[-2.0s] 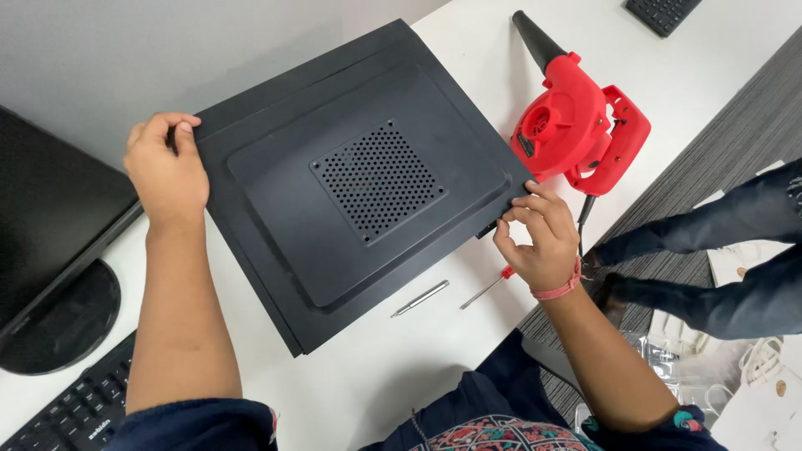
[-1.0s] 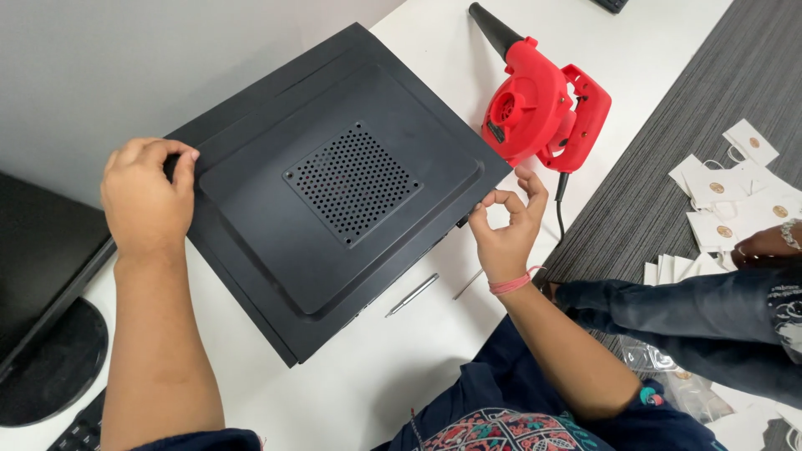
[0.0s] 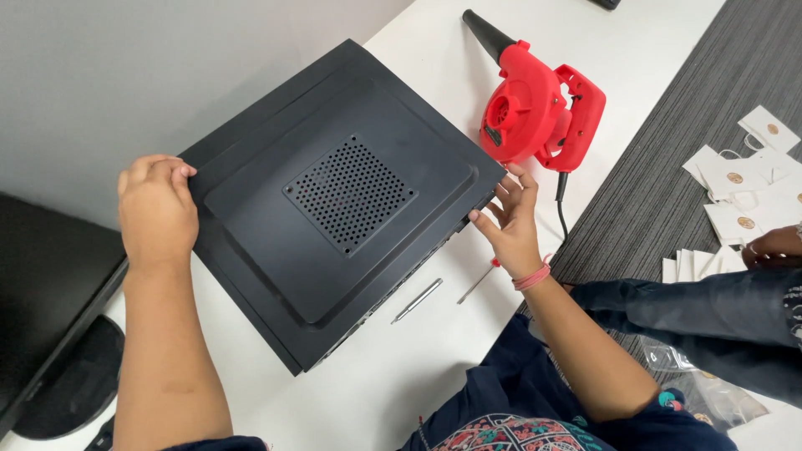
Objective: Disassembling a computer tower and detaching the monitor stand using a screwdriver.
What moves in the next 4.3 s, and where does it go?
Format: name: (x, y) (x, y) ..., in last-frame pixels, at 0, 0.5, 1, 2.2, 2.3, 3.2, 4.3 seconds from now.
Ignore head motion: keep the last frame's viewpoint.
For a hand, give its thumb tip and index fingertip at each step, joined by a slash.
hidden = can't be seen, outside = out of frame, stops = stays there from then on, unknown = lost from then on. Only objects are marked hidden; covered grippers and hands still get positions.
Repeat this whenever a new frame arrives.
black computer tower case: (336, 198) (333, 200) (333, 195) (321, 208) (317, 210) (338, 199) (325, 182)
red-handled screwdriver: (491, 268) (491, 268) (491, 268) (491, 268) (491, 268) (491, 268) (538, 256)
left hand: (183, 166)/(187, 177) (186, 176)/(195, 184) (294, 138)/(246, 128) (362, 99)/(306, 83) (353, 107)/(300, 86) (278, 147)/(233, 143) (482, 166)/(474, 132)
right hand: (470, 213)/(507, 166) (472, 211)/(502, 169) (449, 229)/(505, 162) (429, 255)/(503, 173) (428, 255)/(500, 173) (416, 285)/(490, 192) (547, 274)/(539, 252)

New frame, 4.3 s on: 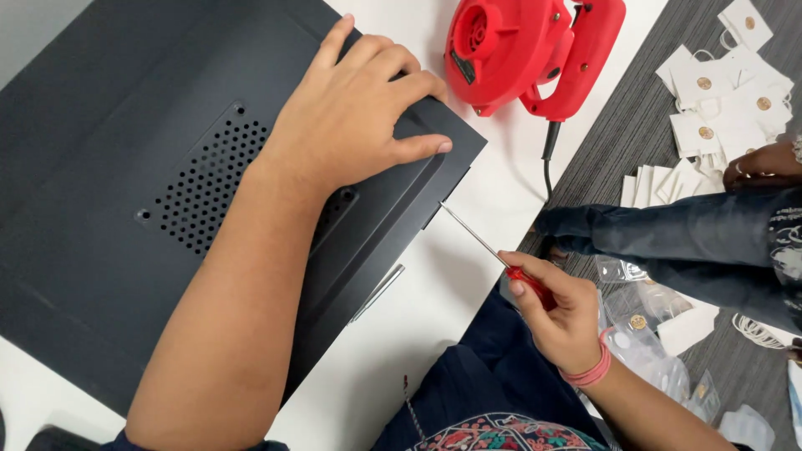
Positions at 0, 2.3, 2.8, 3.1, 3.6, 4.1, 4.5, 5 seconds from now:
black computer tower case: (207, 169) (279, 168) (247, 181) (249, 166) (239, 158) (244, 163) (246, 164) (237, 165)
red-handled screwdriver: (504, 263) (422, 298) (367, 331) (460, 238) (509, 228) (505, 223) stops
right hand: (512, 284)/(506, 256) (371, 311)/(389, 290) (335, 335)/(346, 314) (455, 275)/(447, 240) (514, 246)/(504, 219) (512, 240)/(503, 217) stops

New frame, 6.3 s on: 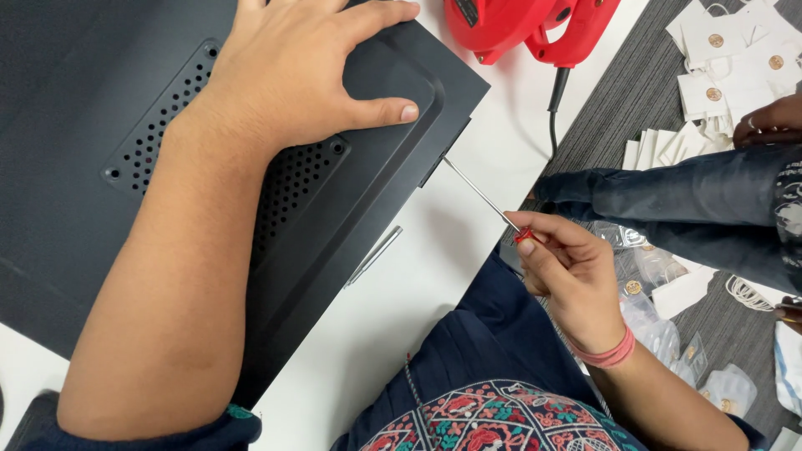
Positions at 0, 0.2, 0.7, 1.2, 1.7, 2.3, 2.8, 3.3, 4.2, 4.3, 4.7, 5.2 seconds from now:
black computer tower case: (194, 140) (194, 140) (203, 127) (202, 124) (210, 117) (203, 112) (200, 109) (199, 104) stops
red-handled screwdriver: (513, 225) (513, 225) (518, 220) (518, 218) (526, 214) (524, 211) (523, 211) (513, 214) (520, 205) (513, 206) (513, 199) (512, 194)
left hand: (411, 121)/(400, 10) (409, 122)/(399, 12) (413, 116)/(406, 7) (413, 115)/(406, 5) (419, 111)/(419, 2) (418, 108)/outside (416, 105)/outside (418, 101)/outside (415, 101)/outside stops
right hand: (525, 246)/(510, 218) (521, 244)/(512, 218) (531, 234)/(516, 216) (546, 224)/(519, 222) (533, 228)/(542, 200) (522, 221)/(547, 206) (517, 225)/(531, 207) (515, 230)/(515, 192) (516, 217)/(538, 209) (515, 222)/(529, 210) (509, 212)/(528, 202) (517, 210)/(521, 188)

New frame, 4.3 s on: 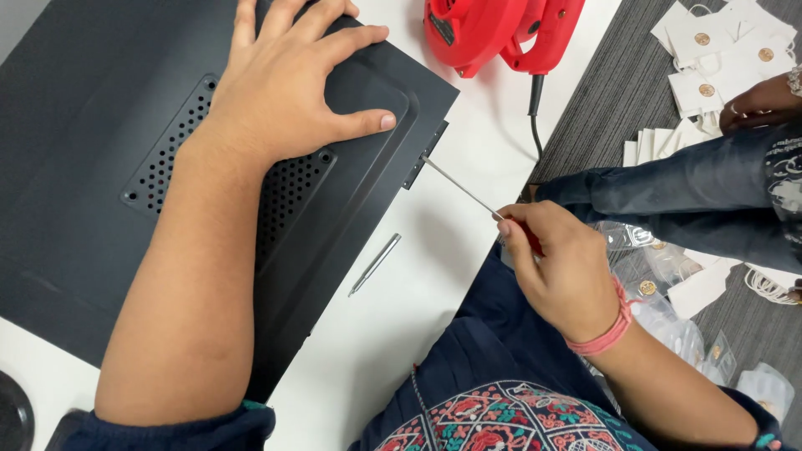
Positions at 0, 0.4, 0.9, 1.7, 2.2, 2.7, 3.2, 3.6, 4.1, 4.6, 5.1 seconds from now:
red-handled screwdriver: (494, 213) (493, 206) (490, 202) (505, 200) (499, 207) (502, 210) (493, 214) (504, 207) (503, 208) (502, 209) (486, 220)
right hand: (498, 227)/(509, 215) (490, 218)/(507, 208) (497, 216)/(498, 195) (513, 218)/(512, 194) (519, 232)/(504, 209) (521, 228)/(521, 222) (515, 231)/(494, 239) (533, 224)/(524, 206) (530, 235)/(529, 209) (523, 240)/(527, 220) (512, 245)/(487, 242)

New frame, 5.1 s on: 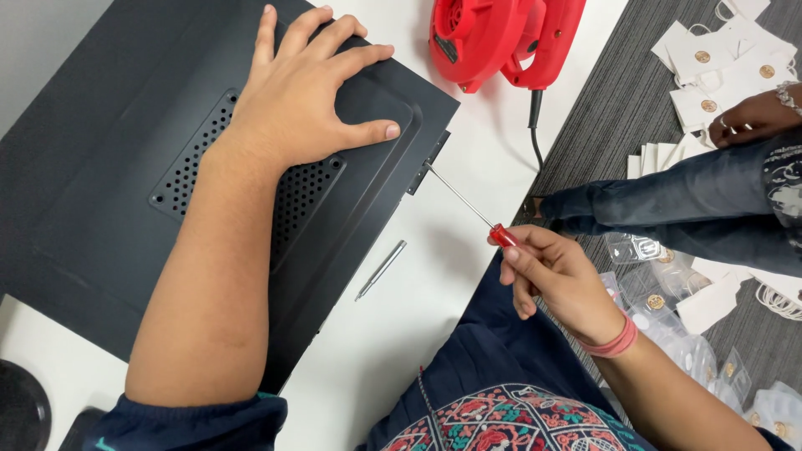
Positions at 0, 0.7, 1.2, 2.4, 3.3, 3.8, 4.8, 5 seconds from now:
red-handled screwdriver: (489, 224) (501, 217) (502, 215) (502, 213) (496, 217) (497, 214) (466, 223) (432, 242)
left hand: (397, 140)/(385, 55) (397, 140)/(384, 54) (398, 139)/(386, 54) (397, 137)/(387, 51) (393, 134)/(384, 48) (394, 136)/(384, 47) (367, 127)/(351, 43) (242, 119)/(197, 31)
right hand: (516, 248)/(491, 247) (518, 232)/(511, 211) (532, 226)/(516, 222) (516, 235)/(520, 214) (514, 230)/(505, 224) (514, 230)/(512, 216) (483, 229)/(483, 220) (449, 247)/(446, 230)

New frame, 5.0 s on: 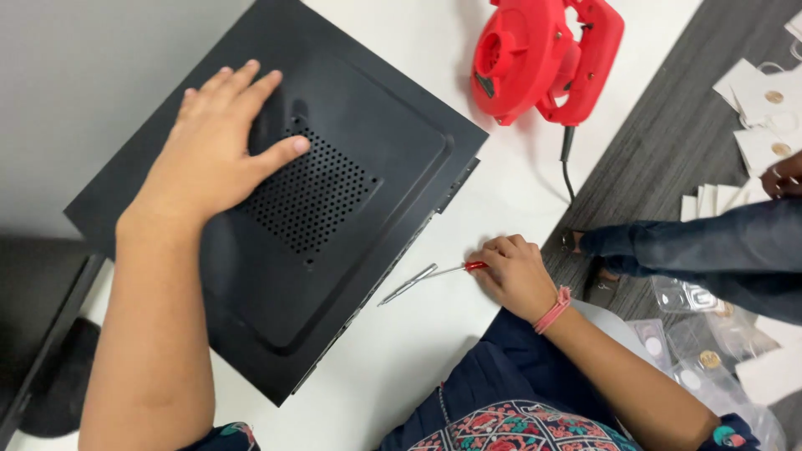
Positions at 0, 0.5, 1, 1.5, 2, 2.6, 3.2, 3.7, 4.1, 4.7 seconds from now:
black computer tower case: (286, 188) (277, 182) (275, 209) (273, 206) (275, 196) (274, 202) (255, 210) (255, 205) (256, 201) (268, 217)
red-handled screwdriver: (462, 267) (410, 279) stops
left hand: (305, 145)/(276, 74) (77, 154)/(83, 148) (51, 159)/(75, 168) (7, 167)/(61, 159) outside/(29, 145) (20, 159)/(24, 149) (32, 183)/(29, 174) (36, 183)/(32, 173) (38, 183)/(34, 174) (62, 178)/(52, 172)
right hand: (479, 273)/(477, 256) (382, 193)/(380, 190) (227, 53)/(207, 38) (254, 17)/outside (261, 10)/(241, 10) (251, 43)/(251, 24) (413, 230)/(418, 224) (411, 219)/(418, 210) (416, 210)/(420, 206) (425, 225)/(459, 170)

